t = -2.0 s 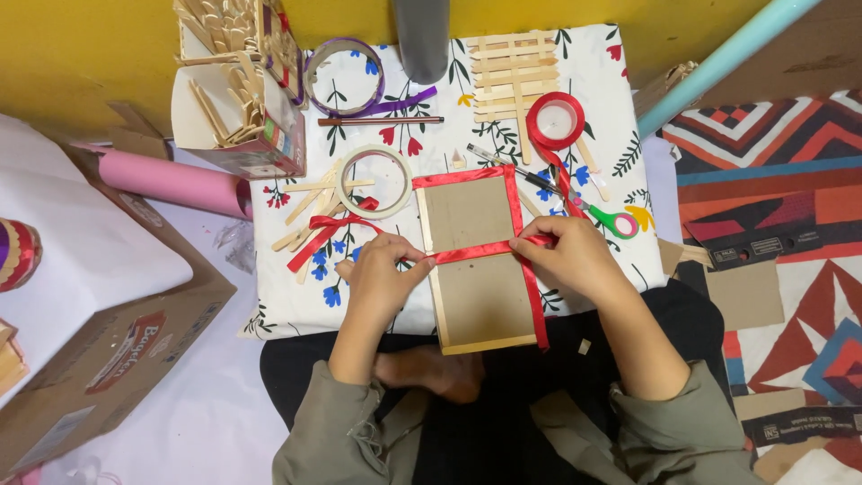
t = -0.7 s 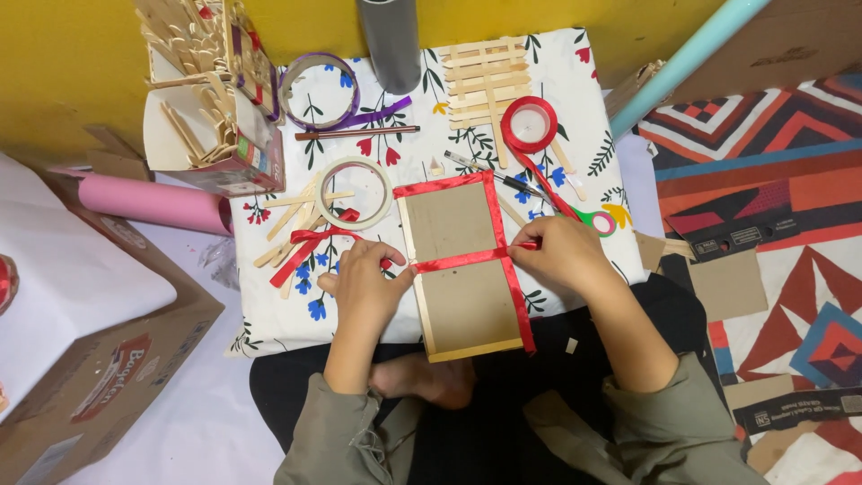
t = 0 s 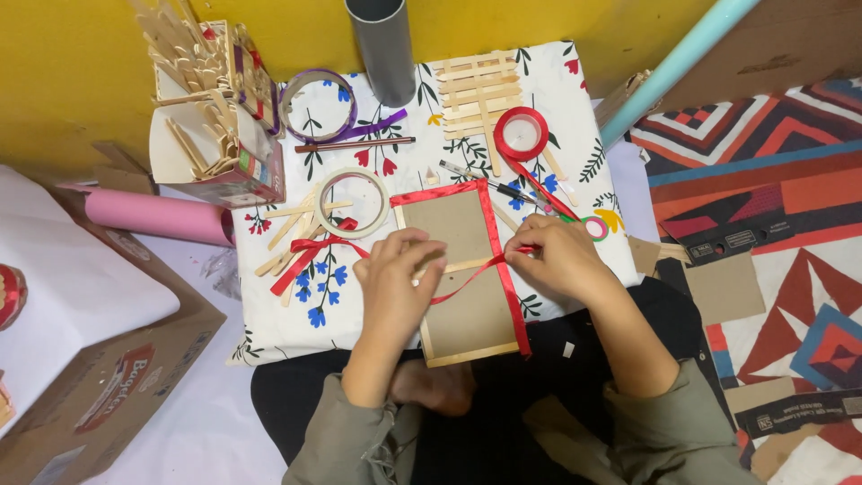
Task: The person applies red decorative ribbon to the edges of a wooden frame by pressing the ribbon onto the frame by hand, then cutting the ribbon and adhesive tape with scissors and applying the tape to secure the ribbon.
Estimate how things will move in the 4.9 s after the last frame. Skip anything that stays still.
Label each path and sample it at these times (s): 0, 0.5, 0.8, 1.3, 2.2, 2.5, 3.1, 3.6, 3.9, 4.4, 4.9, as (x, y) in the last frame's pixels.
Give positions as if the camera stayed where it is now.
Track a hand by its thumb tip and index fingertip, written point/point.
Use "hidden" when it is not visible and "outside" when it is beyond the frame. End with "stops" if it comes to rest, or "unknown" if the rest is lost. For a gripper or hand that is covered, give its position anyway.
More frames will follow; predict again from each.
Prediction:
green-handled scissors: (571, 220) (571, 220) (571, 220) (560, 221) (538, 316) (531, 308) (531, 309) (533, 309) (529, 309) stops
short red ribbon strip: (469, 279) (502, 264) (497, 261) (495, 254) (500, 267) (500, 268) (499, 268) (500, 274) (500, 277) (500, 280) (500, 284)
left hand: (444, 263)/(446, 250) (497, 268)/(500, 267) (495, 268)/(494, 266) (495, 265)/(492, 262) (501, 273)/(504, 273) (501, 278)/(502, 277) (503, 279)/(514, 261) (508, 284)/(507, 279) (506, 283)/(507, 280) (503, 288)/(505, 286) (504, 293)/(504, 292)
right hand: (514, 261)/(512, 257) (509, 267)/(509, 260) (593, 227)/(585, 215) (563, 252)/(574, 223) (519, 362)/(527, 325) (510, 351)/(515, 317) (510, 352)/(512, 326) (546, 355)/(512, 331) (543, 352)/(514, 334) (547, 355)/(508, 332) (552, 353)/(508, 335)

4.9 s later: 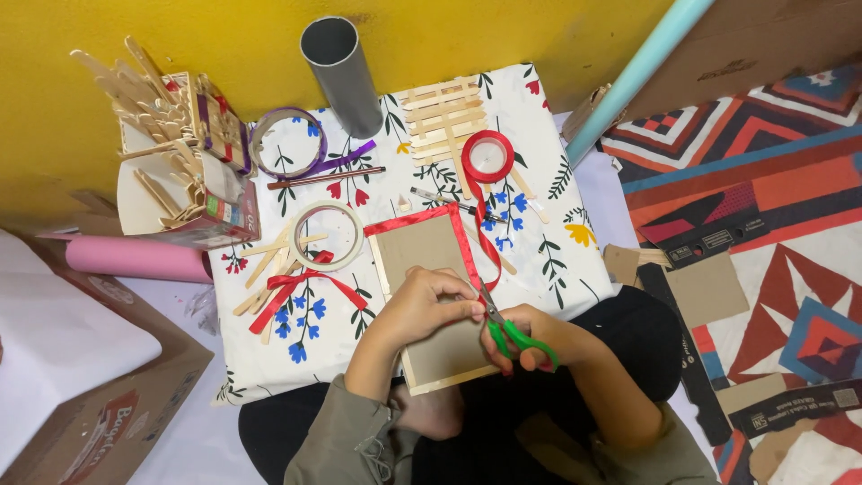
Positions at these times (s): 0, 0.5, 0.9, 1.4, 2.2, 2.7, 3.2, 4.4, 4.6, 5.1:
green-handled scissors: (501, 326) (553, 258) (536, 232) (536, 229) (536, 229) (536, 229) (536, 229) (536, 229) (535, 225) (558, 255)
white tape roll: (326, 236) (326, 236) (326, 236) (326, 236) (326, 236) (318, 234) (374, 464) (350, 460) (343, 450) (336, 445)
short red ribbon strip: (477, 302) (448, 269) (411, 289) (456, 367) (442, 318) stops
left hand: (480, 312)/(480, 310) (457, 273)/(465, 261) (424, 298)/(419, 291) (460, 385)/(452, 372) (329, 371)/(338, 355) (329, 403)/(325, 385) outside (360, 455)/(366, 442) (353, 446)/(362, 430) (347, 433)/(358, 426)
right hand: (527, 370)/(487, 353) (545, 297)/(557, 262) (540, 265)/(543, 229) (479, 373)/(477, 372) (529, 280)/(511, 286) (346, 259)/(341, 251) outside/(407, 481) (543, 272)/(538, 256) (547, 262)/(550, 223) (584, 284)/(567, 253)

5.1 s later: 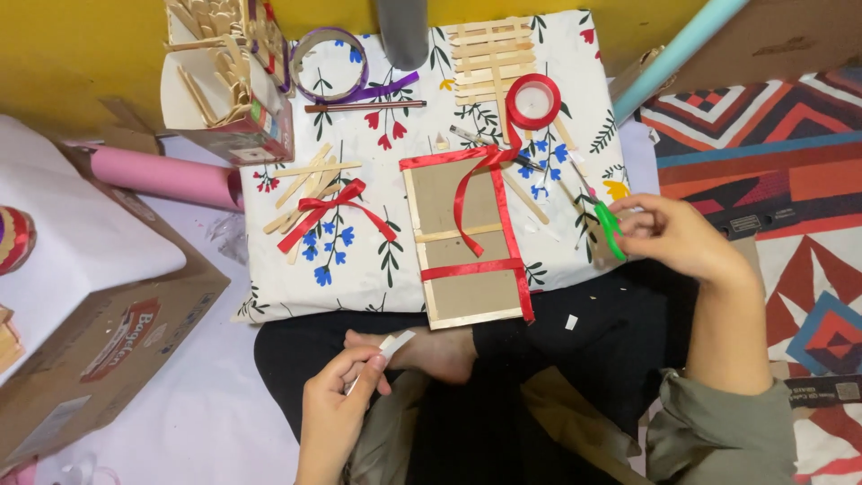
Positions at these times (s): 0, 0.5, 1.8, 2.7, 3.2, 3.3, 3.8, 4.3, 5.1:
green-handled scissors: (602, 216) (449, 396) (489, 349) (483, 387) (484, 383) (488, 380) (540, 330) (495, 251) (661, 190)
white tape roll: (366, 370) (391, 379) (333, 238) (338, 244) stops
small white tape piece: hidden (438, 348) (463, 317) (449, 370) (448, 320) (462, 326) (437, 321) (418, 311) (429, 298)
left hand: (378, 360)/(388, 356) (415, 372)/(421, 372) (377, 268)/(350, 213) (447, 377)/(448, 369) (451, 343)/(447, 326) (461, 344)/(433, 294) (436, 330)/(435, 315) (421, 324)/(415, 310) (429, 317)/(404, 311)
right hand: (625, 247)/(611, 215) (441, 459)/(438, 397) (479, 380)/(486, 329) (501, 413)/(485, 363) (458, 430)/(470, 379) (462, 428)/(472, 382) (510, 360)/(519, 324) (505, 265)/(505, 246) (609, 193)/(658, 174)

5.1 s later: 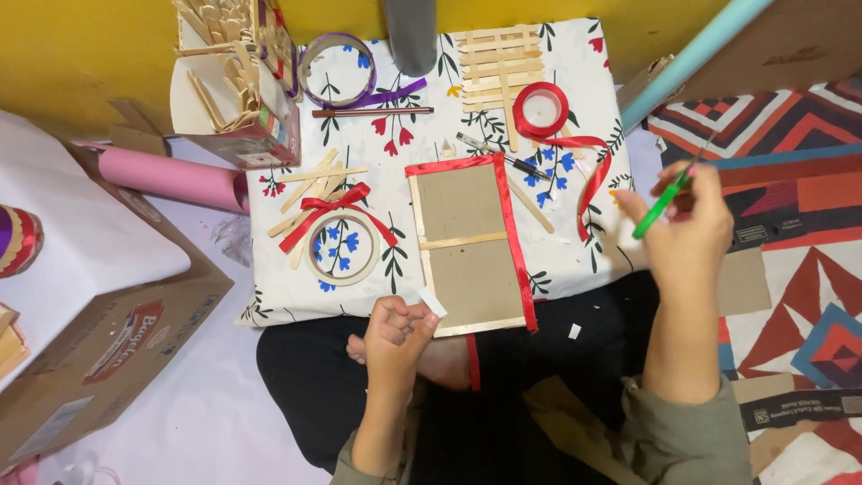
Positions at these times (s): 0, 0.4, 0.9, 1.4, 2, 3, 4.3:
green-handled scissors: (668, 197) (497, 361) (495, 360) (493, 357) (506, 348) (567, 189) (567, 189)
small white tape piece: (432, 302) (468, 303) (477, 307) (479, 306) (483, 333) (474, 311) (442, 299)
left hand: (432, 321)/(407, 315) (464, 324)/(435, 313) (471, 328)/(439, 318) (473, 326)/(445, 318) (475, 346)/(452, 335) (471, 333)/(450, 317) (472, 332)/(468, 328)
right hand: (616, 199)/(665, 181) (476, 413)/(484, 367) (479, 413)/(480, 372) (473, 402)/(489, 379) (486, 404)/(497, 330) (526, 298)/(518, 279) (496, 326)/(496, 319)

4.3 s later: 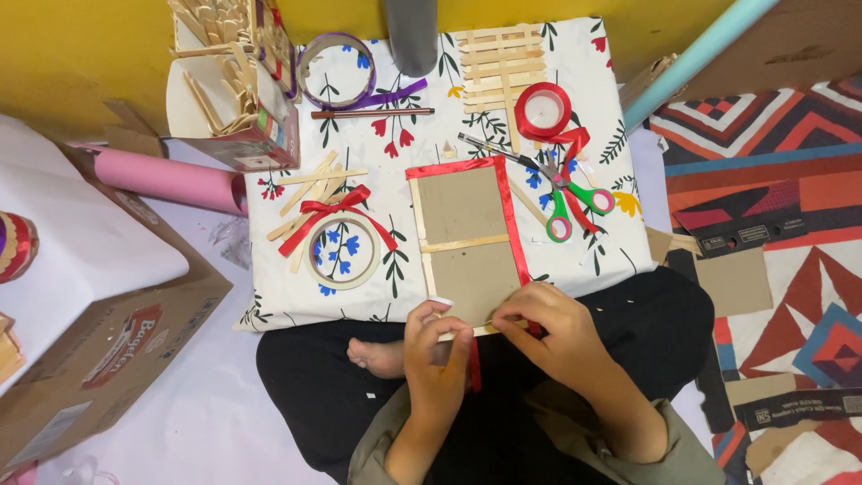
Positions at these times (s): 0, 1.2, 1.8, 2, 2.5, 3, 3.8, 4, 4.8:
short red ribbon strip: (475, 365) (461, 384) (518, 303) (510, 316) (510, 322) (489, 266) (461, 280) stops
small white tape piece: (442, 300) (387, 343) (473, 287) (487, 292) (451, 262) hidden hidden hidden hidden
small white tape piece: hidden hidden (559, 276) (575, 288) (558, 253) (543, 223) (454, 282) stops
left hand: (473, 334)/(468, 330) (417, 381)/(401, 359) (514, 345)/(491, 304) (502, 327)/(499, 318) (474, 297)/(478, 285) (447, 282)/(440, 274) stops
right hand: (497, 328)/(497, 321) (466, 387)/(472, 387) (527, 303)/(552, 287) (534, 313)/(567, 297) (549, 360)/(586, 389) (539, 250)/(557, 224) (472, 284)/(477, 288) (469, 282)/(474, 286) (467, 281)/(472, 283)

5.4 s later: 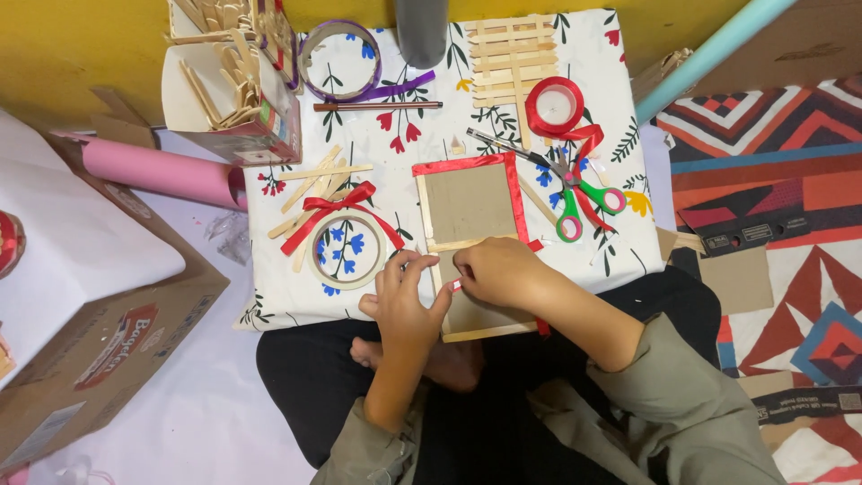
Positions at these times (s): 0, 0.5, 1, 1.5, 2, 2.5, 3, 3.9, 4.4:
short red ribbon strip: (459, 283) (487, 276) (487, 276) (509, 264) (499, 280) (483, 286) stops
small white tape piece: hidden hidden (497, 315) (561, 250) (540, 258) (512, 221) (497, 268) stops
left hand: (451, 283)/(437, 261) (440, 279)/(412, 251) (495, 324)/(477, 275) (492, 284)/(489, 262) (506, 298)/(499, 259) (473, 292)/(476, 278) (483, 291)/(488, 281) stops
right hand: (466, 279)/(471, 278) (525, 255)/(522, 251) (504, 309)/(505, 305) (567, 262)/(575, 247) (527, 277)/(544, 252) (504, 254)/(520, 219) (509, 263)/(510, 261) (505, 260)/(509, 258) (500, 260)/(509, 258)

